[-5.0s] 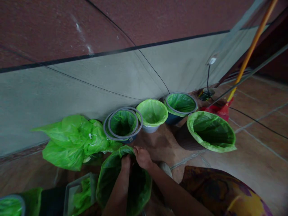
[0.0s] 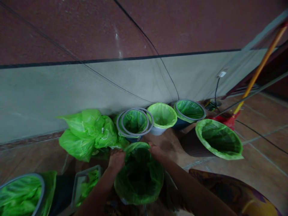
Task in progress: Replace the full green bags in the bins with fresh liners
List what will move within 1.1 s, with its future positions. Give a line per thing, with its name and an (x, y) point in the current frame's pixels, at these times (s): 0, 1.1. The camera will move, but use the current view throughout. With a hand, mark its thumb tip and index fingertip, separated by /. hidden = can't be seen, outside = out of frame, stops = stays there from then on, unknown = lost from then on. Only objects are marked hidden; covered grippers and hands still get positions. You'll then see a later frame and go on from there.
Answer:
green bin liner: (139, 173) (136, 167)
left hand: (122, 159)/(124, 160) (126, 151)/(123, 140)

